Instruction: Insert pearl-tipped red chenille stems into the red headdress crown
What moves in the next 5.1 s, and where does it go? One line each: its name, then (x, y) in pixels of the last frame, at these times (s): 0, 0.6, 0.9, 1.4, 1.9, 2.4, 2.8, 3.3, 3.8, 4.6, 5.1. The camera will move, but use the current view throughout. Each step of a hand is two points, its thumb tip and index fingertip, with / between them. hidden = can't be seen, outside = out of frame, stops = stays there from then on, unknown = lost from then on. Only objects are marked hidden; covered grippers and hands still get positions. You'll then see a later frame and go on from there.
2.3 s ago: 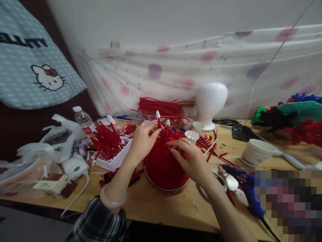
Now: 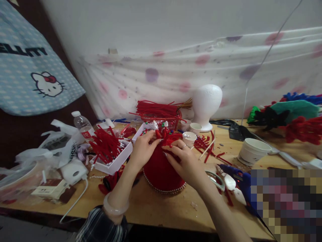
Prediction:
bunch of pearl-tipped red chenille stems: (157, 133) (133, 136) (151, 132) (150, 126) (153, 127) (155, 128) (154, 132) (156, 128) (148, 121) (158, 119) (159, 111)
left hand: (159, 140)/(161, 138) (141, 143)/(143, 140) (162, 139)/(158, 130) (160, 132)/(158, 130) (161, 136)/(159, 127) (163, 137)/(157, 128) (161, 137)/(155, 127) (161, 131)/(156, 128) (156, 123)/(147, 129) (162, 124)/(158, 121) (162, 118)/(160, 114)
right hand: (168, 153)/(161, 148) (184, 139)/(181, 137) (171, 135)/(169, 129) (171, 135)/(167, 132) (167, 134)/(166, 133) (169, 133)/(167, 135) (168, 135)/(164, 131) (167, 133)/(165, 130) (164, 131)/(165, 129) (165, 127)/(166, 131) (162, 125)/(161, 125)

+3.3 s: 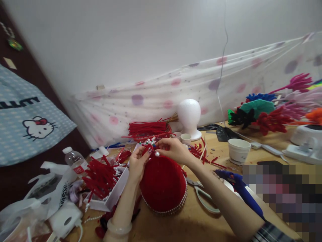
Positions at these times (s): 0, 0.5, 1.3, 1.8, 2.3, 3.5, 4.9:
bunch of pearl-tipped red chenille stems: (146, 149) (138, 144) (146, 140) (146, 133) (126, 139) (139, 155) (138, 154)
left hand: (152, 151)/(147, 149) (144, 145)/(139, 151) (150, 144)/(147, 142) (150, 139)/(148, 135) (133, 140)/(133, 137) (142, 157)/(145, 165) (142, 155)/(145, 164)
right hand: (157, 151)/(156, 149) (154, 150)/(154, 148) (154, 147)/(156, 150) (151, 144)/(150, 145) (145, 145)/(147, 145) (147, 139)/(155, 140) (141, 142)/(148, 144)

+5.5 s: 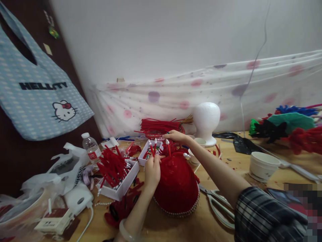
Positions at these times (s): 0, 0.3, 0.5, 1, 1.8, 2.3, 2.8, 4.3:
bunch of pearl-tipped red chenille stems: (153, 151) (153, 151) (152, 151) (150, 151) (145, 148) (156, 149) (162, 145) (152, 144)
left hand: (157, 153)/(159, 162) (158, 152)/(160, 162) (157, 152)/(159, 162) (156, 152)/(158, 162) (155, 152)/(155, 149) (163, 150)/(161, 145) (168, 147)/(163, 142) (169, 145)/(166, 144)

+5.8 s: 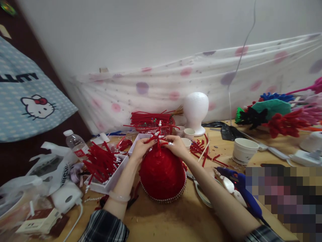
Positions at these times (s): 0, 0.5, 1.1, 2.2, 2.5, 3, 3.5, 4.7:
bunch of pearl-tipped red chenille stems: (152, 138) (153, 137) (152, 139) (147, 141) (145, 140) (126, 146) (136, 154) (147, 138)
left hand: (158, 140)/(156, 143) (159, 138)/(153, 145) (159, 139)/(155, 145) (154, 140)/(154, 138) (152, 141)/(148, 136) (135, 146)/(141, 150) (151, 154)/(163, 158) (153, 142)/(150, 141)
right hand: (160, 142)/(161, 145) (160, 141)/(165, 147) (160, 143)/(162, 144) (162, 143)/(161, 141) (162, 141)/(163, 133) (197, 147)/(195, 149) (154, 167)/(157, 182) (177, 154)/(174, 169)

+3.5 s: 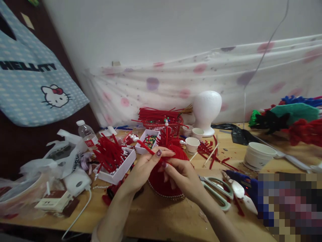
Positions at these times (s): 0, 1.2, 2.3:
bunch of pearl-tipped red chenille stems: (146, 148) (157, 133) (161, 134)
left hand: (162, 150)/(173, 154) (162, 138)/(160, 137) (165, 145)/(165, 138)
right hand: (164, 163)/(166, 178) (187, 152)/(183, 166) (179, 158)/(176, 161)

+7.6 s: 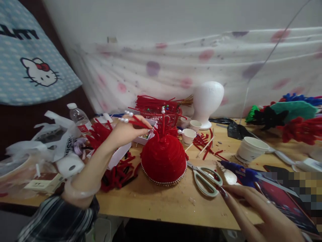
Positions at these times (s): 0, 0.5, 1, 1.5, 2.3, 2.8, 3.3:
bunch of pearl-tipped red chenille stems: (139, 122) (156, 120) (161, 121) (163, 122) (161, 120) (162, 123) (163, 124)
left hand: (148, 130)/(151, 130) (157, 129)/(161, 130) (159, 130)/(161, 132) (159, 131)/(162, 132) (159, 129)/(162, 130) (159, 129)/(162, 132) (160, 130)/(165, 131)

